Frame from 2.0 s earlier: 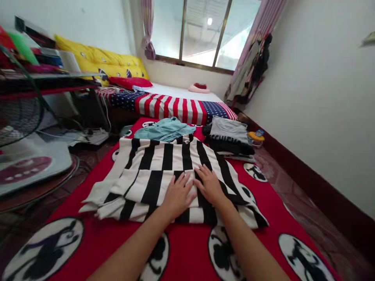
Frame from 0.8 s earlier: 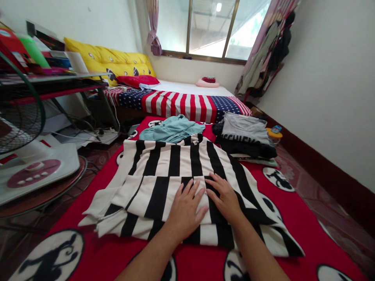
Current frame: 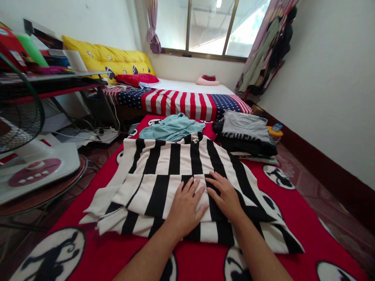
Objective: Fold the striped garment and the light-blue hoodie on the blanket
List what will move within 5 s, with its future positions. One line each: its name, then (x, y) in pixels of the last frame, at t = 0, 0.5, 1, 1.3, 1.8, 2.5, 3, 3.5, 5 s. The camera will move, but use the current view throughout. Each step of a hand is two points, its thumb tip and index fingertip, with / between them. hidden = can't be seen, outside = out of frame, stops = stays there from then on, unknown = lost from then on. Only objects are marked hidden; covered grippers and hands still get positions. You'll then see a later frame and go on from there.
black-and-white striped garment: (185, 189) (185, 189) (185, 189) (185, 192) (184, 192) (181, 191) (180, 190) (174, 190) (181, 197)
right hand: (208, 188)/(205, 180) (208, 188)/(205, 180) (208, 187)/(204, 180) (210, 187)/(206, 181) (210, 187)/(207, 181) (228, 206)/(222, 194) (214, 184)/(212, 177) (203, 142)/(202, 142) unknown

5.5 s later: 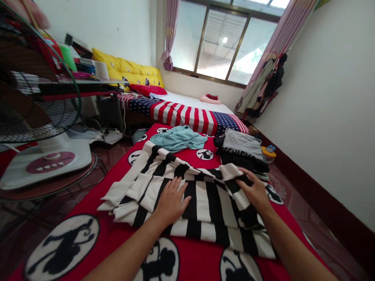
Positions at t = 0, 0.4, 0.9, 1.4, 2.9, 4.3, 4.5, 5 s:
black-and-white striped garment: (187, 198) (187, 198) (189, 198) (191, 198) (183, 204) (185, 201) (186, 201) (182, 201)
left hand: (189, 196)/(188, 183) (189, 195)/(188, 184) (187, 194)/(187, 185) (175, 169)/(187, 158) (166, 171)/(168, 167) (146, 183)/(150, 183) (158, 174)/(154, 176) (160, 180)/(161, 167)
right hand: (236, 181)/(235, 171) (249, 186)/(247, 181) (229, 181)/(232, 180) (236, 182)/(235, 184) unknown

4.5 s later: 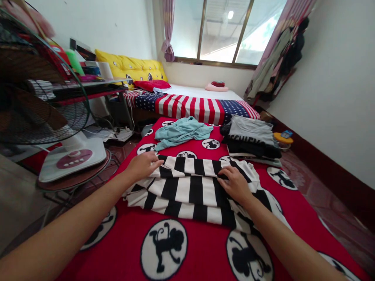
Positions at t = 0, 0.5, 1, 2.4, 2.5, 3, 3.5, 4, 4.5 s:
black-and-white striped garment: (192, 188) (189, 189) (188, 188) (190, 190) (190, 190) (191, 193) (186, 195) (193, 187) (191, 188)
left hand: (164, 164)/(160, 166) (167, 171)/(167, 159) (166, 171)/(166, 159) (164, 171)/(164, 163) (164, 171)/(164, 163) (236, 272)/(214, 197) (170, 220)/(172, 209) (163, 161)/(164, 152) (174, 157)/(166, 151)
right hand: (219, 178)/(218, 174) (232, 169)/(228, 164) (271, 187)/(263, 186) outside/(291, 253) (310, 280)/(294, 258) (249, 238)/(244, 212) (263, 217)/(249, 194) (243, 168)/(242, 170) (233, 170)/(232, 171)

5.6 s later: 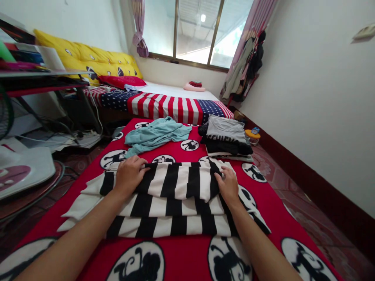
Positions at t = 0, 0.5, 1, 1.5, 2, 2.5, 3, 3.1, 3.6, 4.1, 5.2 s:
black-and-white striped garment: (169, 198) (169, 197) (171, 198) (173, 198) (166, 198) (169, 199) (179, 199) (181, 201) (187, 200) (193, 202) (216, 197)
left hand: (147, 166)/(145, 164) (169, 172)/(171, 165) (173, 180)/(172, 167) (172, 179)/(167, 166) (172, 179)/(167, 167) (171, 179)/(167, 166) (168, 179)/(165, 167) (164, 180)/(162, 168) (121, 175)/(104, 165) (143, 183)/(142, 176) (212, 195)/(206, 172)
right hand: (217, 172)/(218, 171) (196, 175)/(193, 168) (197, 177)/(199, 167) (202, 174)/(201, 169) (227, 163)/(226, 163) (234, 166)/(233, 165) (162, 176)/(162, 166) (153, 182)/(155, 169) (152, 185)/(154, 172) (145, 194)/(159, 167) (219, 172)/(220, 159)

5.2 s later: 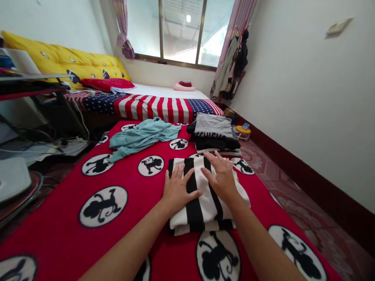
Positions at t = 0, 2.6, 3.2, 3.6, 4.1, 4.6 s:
black-and-white striped garment: (202, 193) hidden (212, 122) stops
left hand: (200, 191)/(194, 169) (183, 185)/(190, 183) (177, 188)/(182, 190) (178, 189)/(181, 190) (177, 189)/(180, 192) (177, 192)/(180, 195)

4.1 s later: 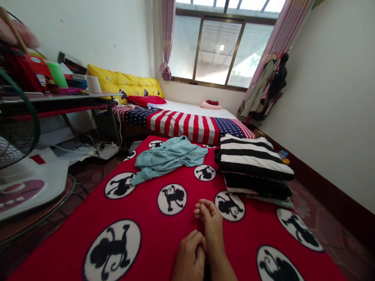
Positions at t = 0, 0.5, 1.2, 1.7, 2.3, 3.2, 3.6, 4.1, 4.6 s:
left hand: (201, 248)/(205, 256) (201, 253)/(205, 261) (199, 252)/(203, 262) (199, 252)/(204, 262) (200, 252)/(204, 262) (200, 252)/(205, 262) (199, 249)/(206, 255) (180, 207)/(181, 192) (159, 171)/(159, 158)
right hand: (200, 202)/(201, 202) (199, 204)/(199, 204) (199, 204)/(199, 204) (199, 204)/(199, 204) (199, 205)/(199, 204) (199, 204)/(199, 204) (200, 201)/(200, 200) (229, 199)/(227, 198) (227, 196)/(224, 194)

